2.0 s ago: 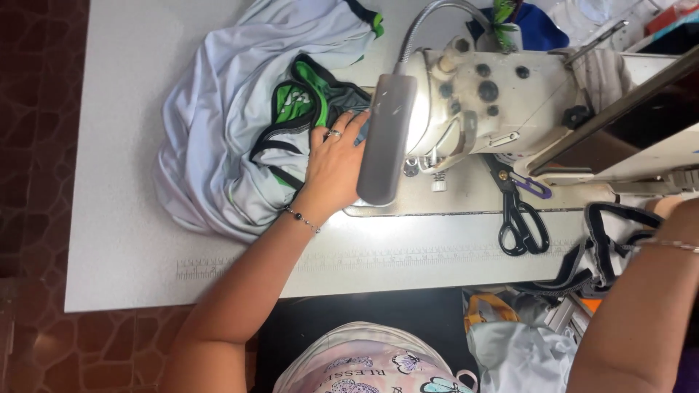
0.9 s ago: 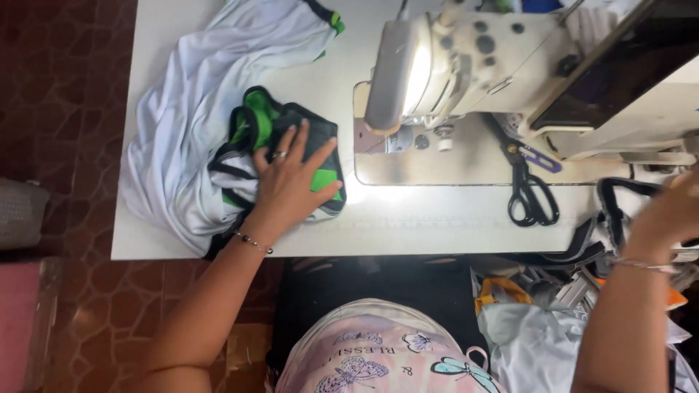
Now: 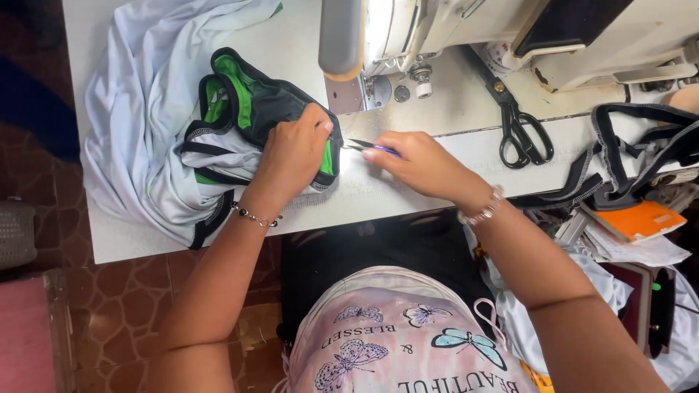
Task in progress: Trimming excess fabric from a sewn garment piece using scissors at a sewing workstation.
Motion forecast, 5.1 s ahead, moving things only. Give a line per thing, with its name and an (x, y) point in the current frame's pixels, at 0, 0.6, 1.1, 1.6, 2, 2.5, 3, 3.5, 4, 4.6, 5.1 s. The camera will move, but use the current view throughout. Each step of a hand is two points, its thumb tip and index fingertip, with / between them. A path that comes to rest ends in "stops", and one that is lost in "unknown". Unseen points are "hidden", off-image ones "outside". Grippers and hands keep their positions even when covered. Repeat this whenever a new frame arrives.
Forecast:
white jersey with green and black trim: (191, 120) (186, 121) (186, 117) (187, 120) (183, 118) (184, 117) (183, 110) (190, 106) (182, 109) (183, 92) (64, 255)
purple thread snips: (374, 147) (350, 174) (335, 160) (338, 146) (347, 136) (324, 159) (426, 141) (334, 163) (472, 123) (546, 110) (550, 118)
left hand: (327, 122)/(321, 134) (322, 144)/(339, 121) (302, 148)/(292, 167) (295, 146)/(290, 173) (306, 153)/(314, 167) (296, 146)/(313, 138) (303, 160)/(319, 116) (297, 169)/(314, 121) (352, 123)/(372, 114) (258, 204)/(252, 140) (63, 249)/(68, 190)
right hand: (370, 152)/(377, 160) (354, 172)/(367, 191) (335, 152)/(339, 180) (318, 155)/(318, 154) (329, 146)/(328, 155) (332, 155)/(334, 180) (426, 148)/(423, 160) (337, 156)/(344, 187) (464, 123)/(471, 135) (533, 110)/(537, 101) (295, 169)/(276, 138)

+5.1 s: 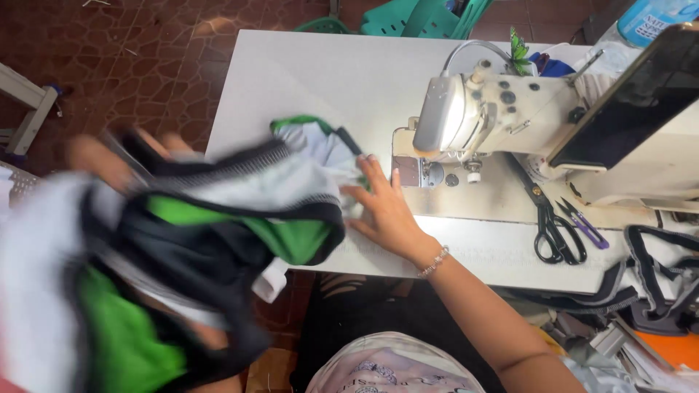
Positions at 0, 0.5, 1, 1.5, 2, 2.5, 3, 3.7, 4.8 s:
white jersey with green and black trim: (186, 240) (344, 203) (343, 203) (320, 197) (321, 198) (326, 188) (350, 187) (359, 201) (357, 199)
large black tailor's scissors: (546, 212) (546, 212) (546, 212) (546, 212) (546, 212) (546, 212) (546, 212) (548, 253) (444, 292)
left hand: (207, 230)/(220, 193) (285, 106)/(281, 95) (348, 288)/(349, 274) (187, 205)/(195, 184) (215, 215)/(216, 200) (301, 252)/(294, 242) (244, 128)/(259, 113) (349, 227)/(348, 229) (378, 256)/(356, 213)
right hand: (357, 221)/(350, 194) (435, 227)/(430, 220) (410, 241)/(425, 202) (429, 237)/(419, 230) (373, 253)/(383, 221) (388, 214)/(386, 193) (446, 301)/(447, 280) (563, 290)/(555, 279) (439, 327)/(472, 321)

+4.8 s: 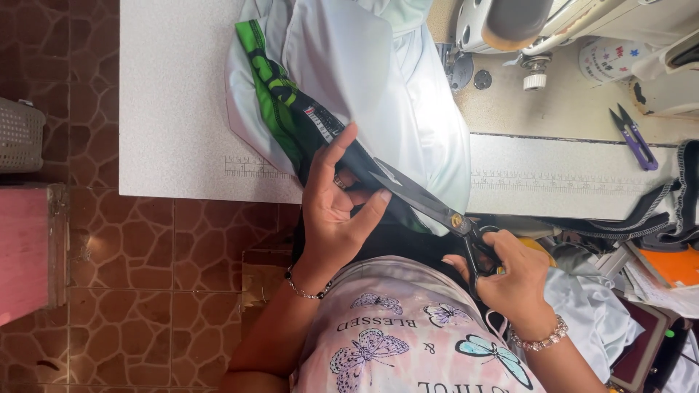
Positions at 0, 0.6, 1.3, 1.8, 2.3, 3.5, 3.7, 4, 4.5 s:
white jersey with green and black trim: (355, 109) (359, 104) (358, 104) (356, 102) (362, 100) (351, 93) stops
large black tailor's scissors: (457, 223) (457, 224) (460, 219) (460, 210) (512, 172) (459, 224) (450, 229) stops
left hand: (385, 191)/(354, 130) (384, 193)/(343, 130) (389, 200)/(344, 136) (402, 213)/(352, 143) (331, 156)/(297, 86) (350, 161)/(342, 168) (374, 176)/(350, 149) (381, 184)/(374, 160) (386, 195)/(367, 151)
right hand: (445, 257)/(484, 252) (446, 261)/(486, 252) (451, 252)/(488, 252) (449, 239)/(483, 244) (481, 197)/(503, 196) (451, 268)/(468, 265) (444, 276)/(469, 274) (442, 276)/(468, 266) (443, 265)/(473, 261)

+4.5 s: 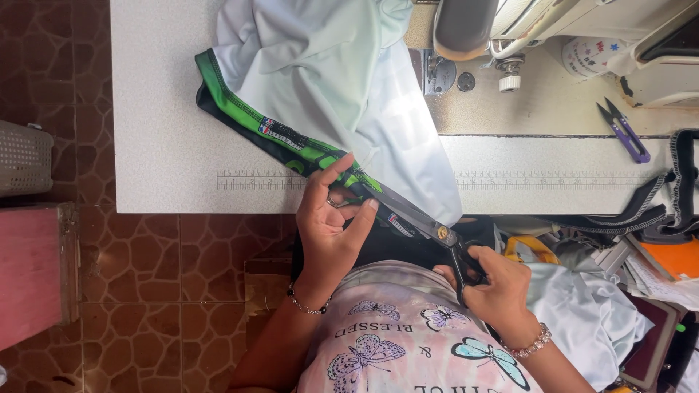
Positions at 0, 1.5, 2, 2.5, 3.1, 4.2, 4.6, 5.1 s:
left hand: (373, 203)/(350, 161) (359, 190)/(333, 154) (362, 193)/(338, 157) (359, 190)/(323, 149) (362, 198)/(327, 152) (390, 213)/(354, 169) (362, 201)/(351, 170) (370, 213)/(314, 155)
right hand: (438, 268)/(467, 263) (443, 270)/(475, 265) (441, 267)/(471, 265) (442, 274)/(475, 276) (438, 270)/(472, 267) (437, 254)/(476, 272) (433, 260)/(474, 272) (432, 265)/(470, 269)

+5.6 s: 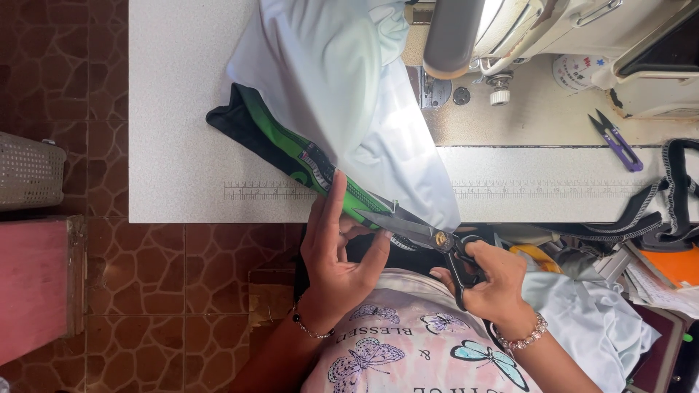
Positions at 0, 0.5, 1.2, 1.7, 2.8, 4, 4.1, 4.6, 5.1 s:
left hand: (382, 229)/(337, 178) (380, 224)/(350, 181) (375, 225)/(321, 170) (387, 228)/(336, 178) (386, 233)/(342, 183) (381, 227)/(336, 182) (379, 228)/(339, 180) (361, 222)/(313, 173) (380, 232)/(336, 184)

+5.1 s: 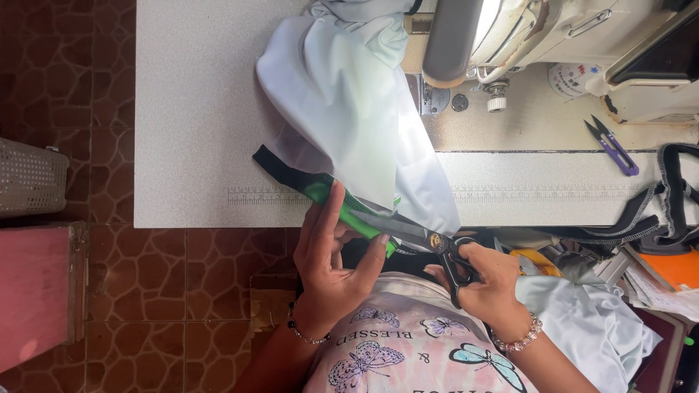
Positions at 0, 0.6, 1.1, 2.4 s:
left hand: (381, 235)/(338, 188) (360, 228)/(308, 179) (372, 234)/(324, 186) (364, 232)/(334, 188)

